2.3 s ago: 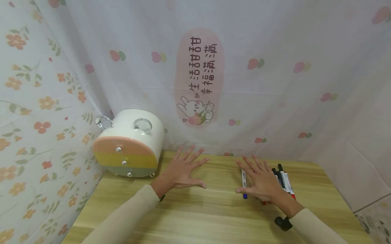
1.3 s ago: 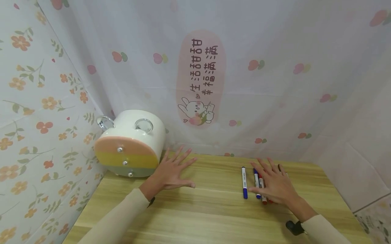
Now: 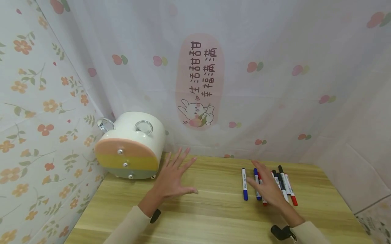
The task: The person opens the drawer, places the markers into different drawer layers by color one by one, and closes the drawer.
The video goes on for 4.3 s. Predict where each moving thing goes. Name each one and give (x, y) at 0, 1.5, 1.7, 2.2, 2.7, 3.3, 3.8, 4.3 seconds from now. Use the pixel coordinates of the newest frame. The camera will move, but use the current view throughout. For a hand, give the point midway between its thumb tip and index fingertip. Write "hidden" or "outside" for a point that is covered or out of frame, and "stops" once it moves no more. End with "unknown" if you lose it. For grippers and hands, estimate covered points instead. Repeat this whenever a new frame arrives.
left hand: (199, 173) (88, 137) (88, 138) (95, 144) (96, 150) (98, 152) stops
right hand: (252, 169) (202, 160) (197, 159) (185, 157) (173, 155) (161, 150) (157, 152) (157, 151)

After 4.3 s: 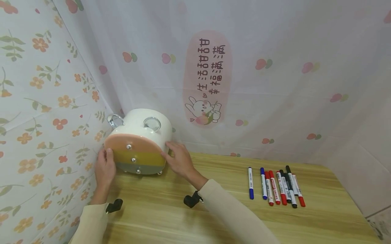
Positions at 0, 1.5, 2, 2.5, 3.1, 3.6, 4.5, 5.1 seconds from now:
white mini drawer cabinet with ears: (139, 141) (157, 143) (166, 145) (176, 146) (189, 147) (199, 148) (221, 149) (228, 149)
orange drawer with silver knob: (131, 144) (153, 146) (163, 147) (175, 149) (188, 150) (199, 151) (222, 153) (230, 153)
left hand: (109, 149) (131, 151) (141, 152) (152, 154) (164, 155) (173, 157) (192, 161) (201, 160)
right hand: (164, 148) (187, 151) (196, 152) (208, 154) (220, 156) (231, 158) (255, 161) (263, 163)

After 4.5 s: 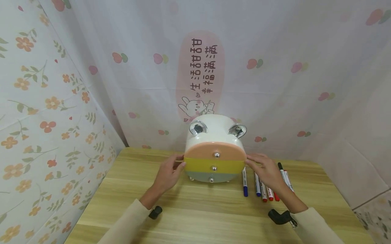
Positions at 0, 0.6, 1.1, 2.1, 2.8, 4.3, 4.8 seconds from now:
white mini drawer cabinet with ears: (215, 148) (222, 148) stops
orange drawer with silver knob: (216, 152) (224, 151) (225, 151) (224, 151) (224, 151) (225, 162) (226, 169)
left hand: (187, 161) (195, 160) (195, 159) (196, 156) stops
right hand: (248, 159) (256, 160) (257, 159) (232, 158) (227, 156) (230, 172) (231, 179)

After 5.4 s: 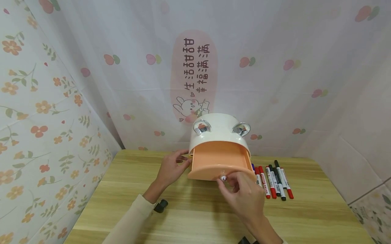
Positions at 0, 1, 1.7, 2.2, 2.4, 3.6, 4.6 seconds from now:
right hand: (227, 181) (271, 175) (276, 183) (278, 193) (278, 195) (282, 195) (290, 186)

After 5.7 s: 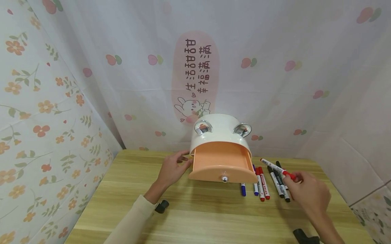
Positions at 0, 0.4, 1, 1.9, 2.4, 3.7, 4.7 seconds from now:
red-capped white marker: (278, 169) (279, 165) (282, 160) (262, 151) (242, 150) (222, 151) (215, 158)
right hand: (293, 178) (297, 176) (302, 171) (284, 159) (259, 153) (239, 156) (234, 165)

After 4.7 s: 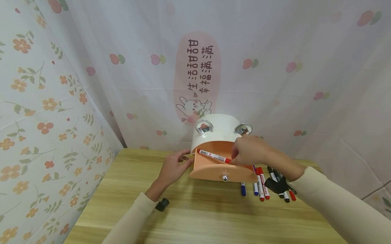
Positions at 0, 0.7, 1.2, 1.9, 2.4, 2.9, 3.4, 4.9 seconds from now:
right hand: (234, 164) (234, 164) (234, 164) (235, 163) (245, 158) (259, 160) (264, 175) (269, 196)

